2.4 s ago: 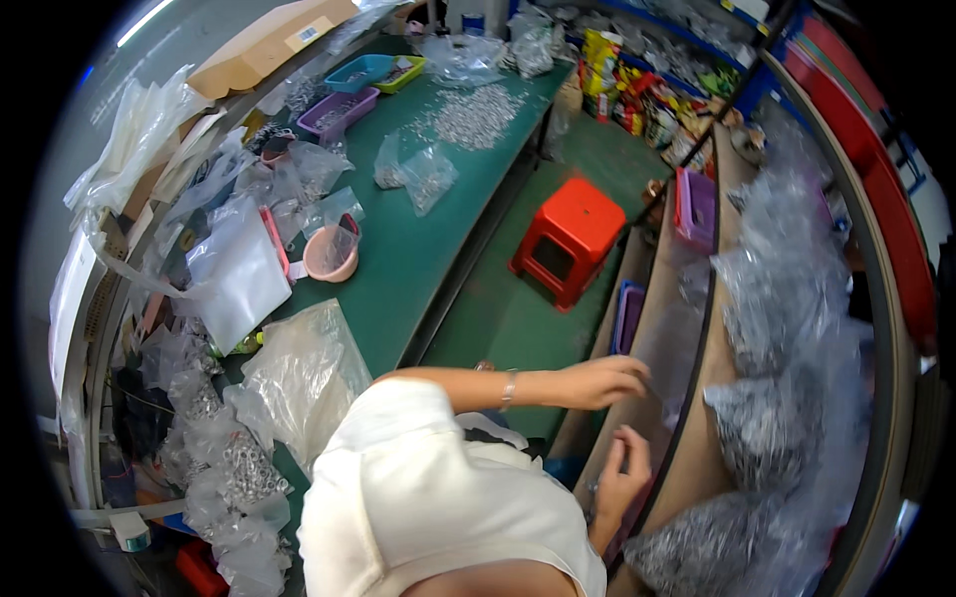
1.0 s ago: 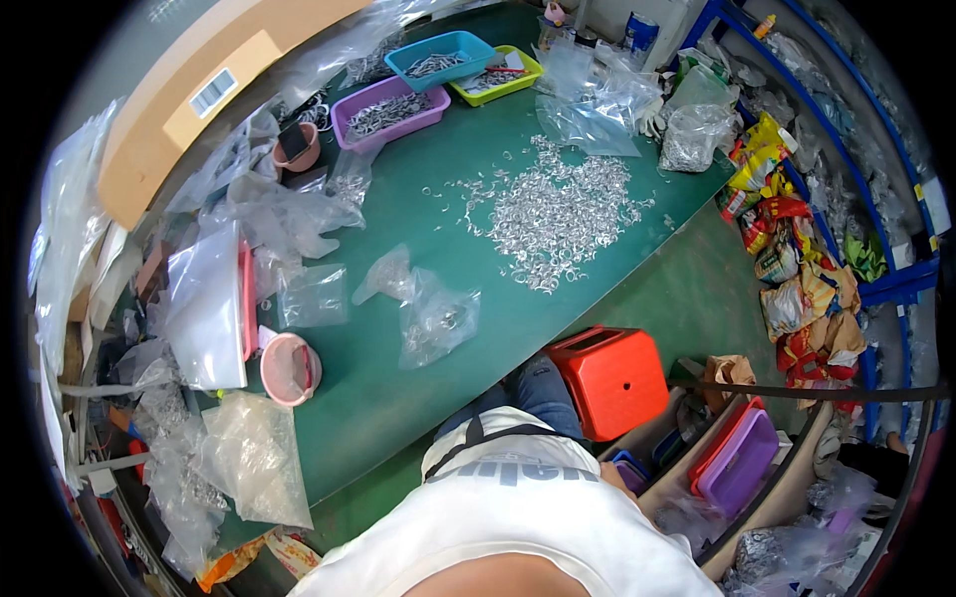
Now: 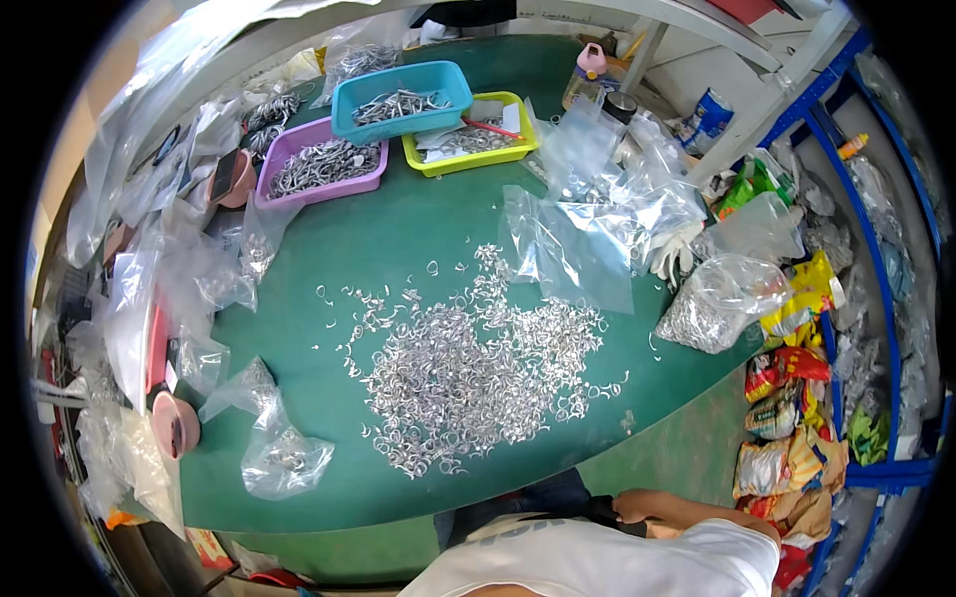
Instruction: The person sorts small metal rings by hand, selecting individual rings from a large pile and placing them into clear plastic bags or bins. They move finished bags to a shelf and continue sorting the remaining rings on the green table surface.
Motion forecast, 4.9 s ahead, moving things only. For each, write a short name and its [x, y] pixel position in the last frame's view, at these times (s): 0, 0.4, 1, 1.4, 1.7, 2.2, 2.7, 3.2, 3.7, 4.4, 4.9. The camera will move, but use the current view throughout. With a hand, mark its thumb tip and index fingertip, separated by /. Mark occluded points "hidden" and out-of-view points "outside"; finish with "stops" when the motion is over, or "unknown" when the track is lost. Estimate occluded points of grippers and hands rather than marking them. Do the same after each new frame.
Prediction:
small clear plastic bag: [580, 142] [580, 142] [580, 142] [580, 142] [580, 142] [580, 142] [580, 142] [590, 136] [580, 85] [546, 99] [546, 99]
left hand: [384, 531]/[387, 533] [416, 546]/[418, 548] [426, 524]/[431, 513] [460, 447]/[443, 423] [462, 473]/[433, 456] [442, 482]/[426, 471] [442, 482]/[436, 471] [446, 481]/[443, 470] [450, 480]/[447, 476] [452, 489]/[450, 481] [450, 436]/[443, 416]
right hand: [618, 521]/[625, 516] [600, 501]/[605, 494] [590, 503]/[590, 499] [581, 431]/[576, 427] [620, 234]/[627, 213] [591, 162]/[594, 165] [623, 158]/[614, 153] [541, 167]/[553, 156] [588, 86]/[573, 83] [528, 142]/[524, 128] [482, 427]/[463, 401]

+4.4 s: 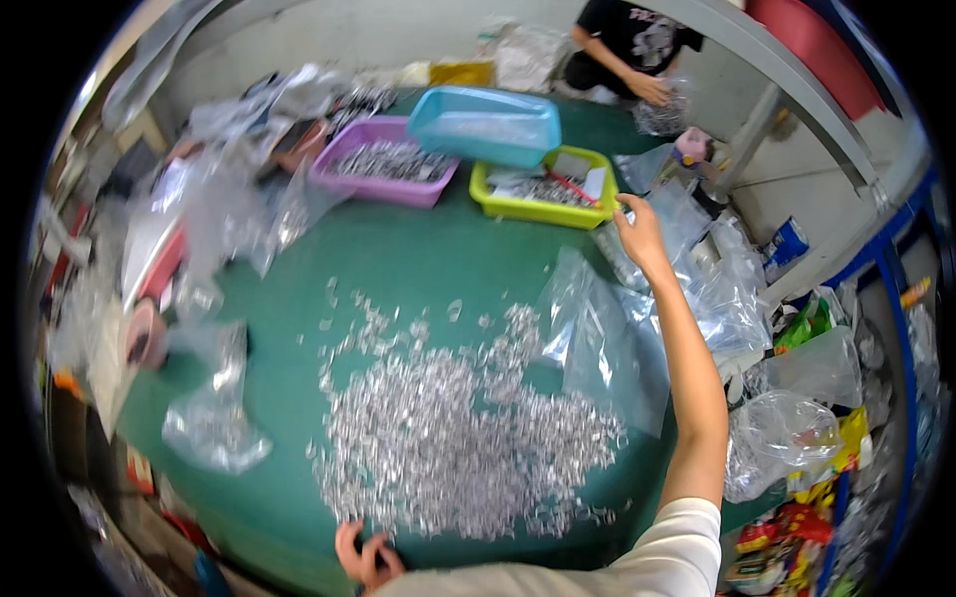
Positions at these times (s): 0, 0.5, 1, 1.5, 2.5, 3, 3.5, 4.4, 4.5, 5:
left hand: [380, 545]/[381, 536] [404, 492]/[405, 468] [415, 417]/[411, 394] [371, 421]/[378, 416] [387, 430]/[396, 422] [452, 439]/[466, 424] [455, 450]/[462, 426] [517, 483]/[532, 471] [529, 482]/[544, 471] [527, 491]/[542, 481]
right hand: [617, 212]/[618, 197] [443, 500]/[434, 463] [469, 382]/[472, 362] [501, 452]/[500, 445] [565, 445]/[568, 434] [536, 433]/[543, 434] [594, 408]/[584, 402] [571, 436]/[563, 407] [546, 416]/[547, 398] [589, 436]/[585, 430]

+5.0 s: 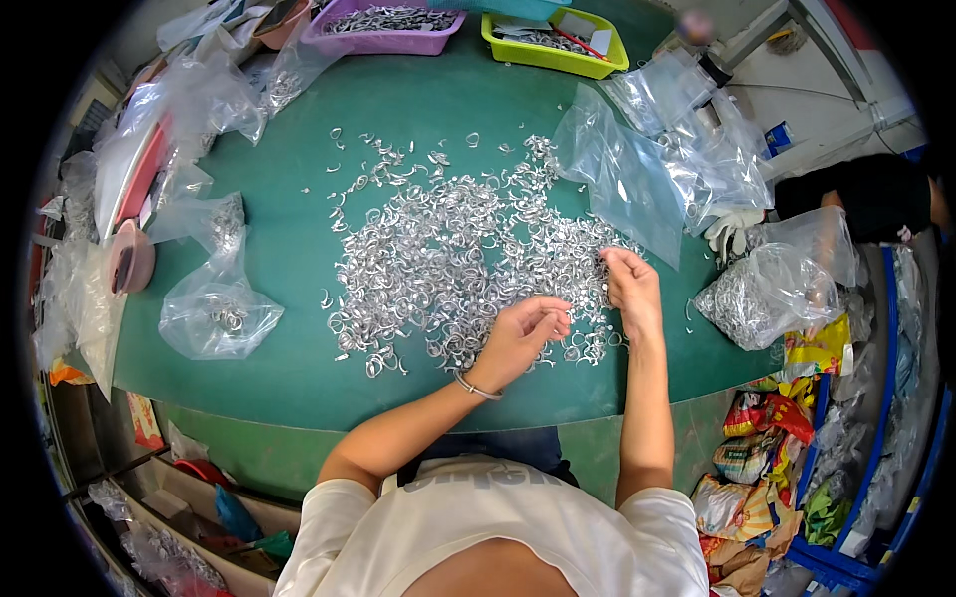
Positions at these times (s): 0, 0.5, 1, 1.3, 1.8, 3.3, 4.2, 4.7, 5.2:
handful of small metal rings: [609, 261] [642, 274] [626, 263] hidden hidden [656, 248] [629, 260] [654, 261] [630, 266]
left hand: [556, 318]/[568, 308] [552, 320]/[565, 310] [549, 321]/[563, 314] [547, 321]/[557, 314] [530, 307]/[540, 302] [562, 232]/[567, 220] [589, 235]/[596, 239] [593, 257]/[596, 257] [575, 275]/[592, 264]
right hand: [607, 262]/[601, 258] [645, 256]/[642, 257] [612, 254]/[614, 256] [586, 265]/[592, 253] [584, 255]/[588, 250] [646, 243]/[646, 247] [620, 260]/[621, 251] [657, 236]/[649, 241] [618, 264]/[619, 258]

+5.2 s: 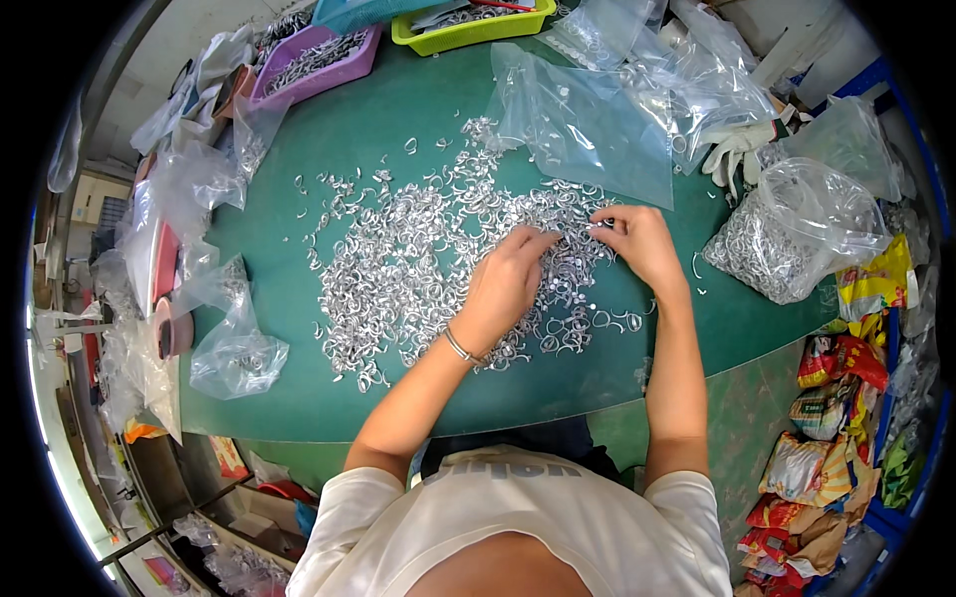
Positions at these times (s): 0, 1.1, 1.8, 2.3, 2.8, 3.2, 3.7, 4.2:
handful of small metal rings: [614, 227] hidden hidden hidden hidden hidden [590, 212] hidden
left hand: [537, 256]/[553, 239] [182, 308]/[179, 304] [175, 308]/[175, 305] [175, 296]/[171, 291] [191, 281]/[190, 277] [190, 287]/[188, 282] [411, 279]/[404, 255] [439, 299]/[440, 288]
right hand: [598, 229]/[600, 220] [581, 211]/[575, 212] [589, 207]/[584, 206] [588, 207]/[584, 205] [587, 207]/[582, 206] [586, 212]/[581, 209] [575, 214]/[578, 211] [522, 250]/[524, 241]

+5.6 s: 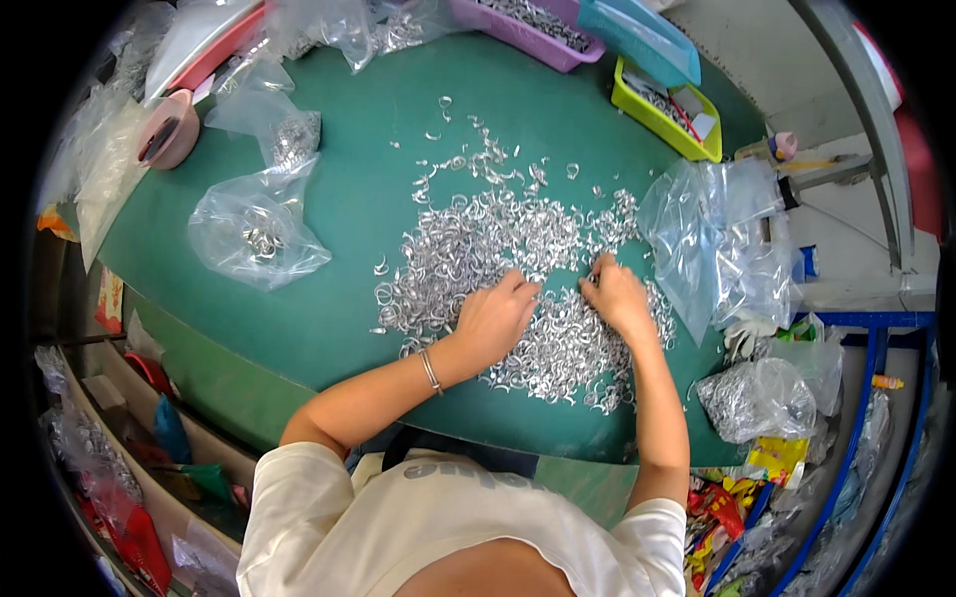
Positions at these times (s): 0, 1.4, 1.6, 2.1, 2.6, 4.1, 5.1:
left hand: [532, 304]/[534, 292] [527, 305]/[534, 292] [518, 284]/[526, 270] [518, 311]/[525, 286] [520, 323]/[525, 303] [565, 345]/[570, 337] [558, 328]/[561, 323]
right hand: [585, 283]/[604, 272] [607, 257]/[602, 245] [561, 296]/[561, 292] [573, 356]/[572, 355] [632, 393]/[634, 378] [625, 365]/[633, 362] [630, 363]/[636, 363]

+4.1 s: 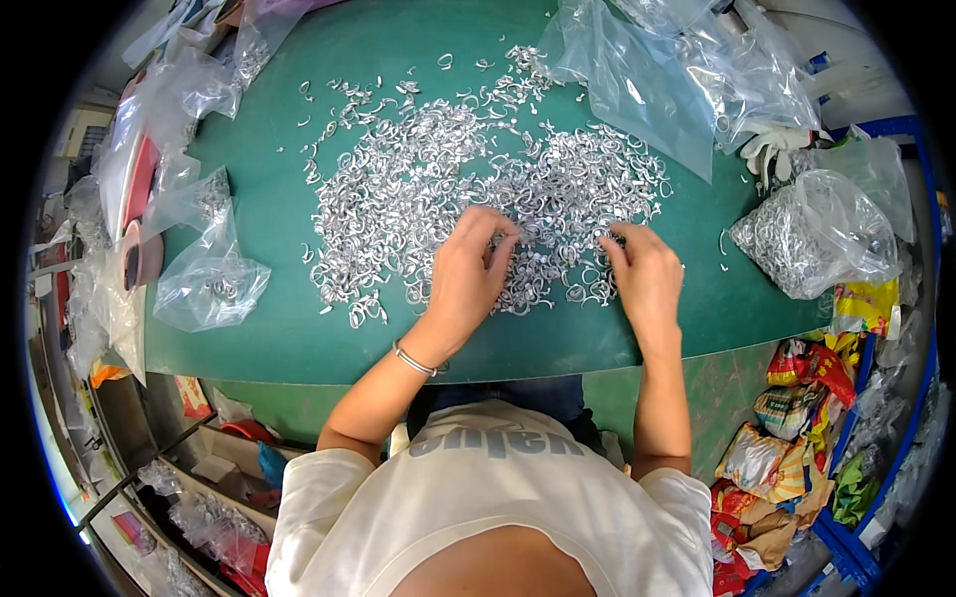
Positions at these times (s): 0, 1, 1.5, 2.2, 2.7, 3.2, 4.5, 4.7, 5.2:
handful of small metal rings: [615, 242] [626, 236] [634, 198] [667, 230] [638, 211] [667, 228] [684, 267] [697, 278] [667, 244]
left hand: [511, 243]/[510, 232] [496, 228]/[495, 221] [552, 205]/[557, 182] [500, 201]/[502, 193] [520, 206]/[518, 193] [521, 211]/[521, 194] [589, 212]/[595, 205] [569, 205]/[582, 196] [552, 209]/[569, 203]
right hand: [612, 238]/[622, 230] [621, 232]/[629, 231] [619, 199]/[633, 191] [663, 198]/[652, 194] [622, 201]/[632, 198] [667, 201]/[668, 226] [690, 232]/[679, 224] [692, 237]/[682, 232] [645, 229]/[653, 237]

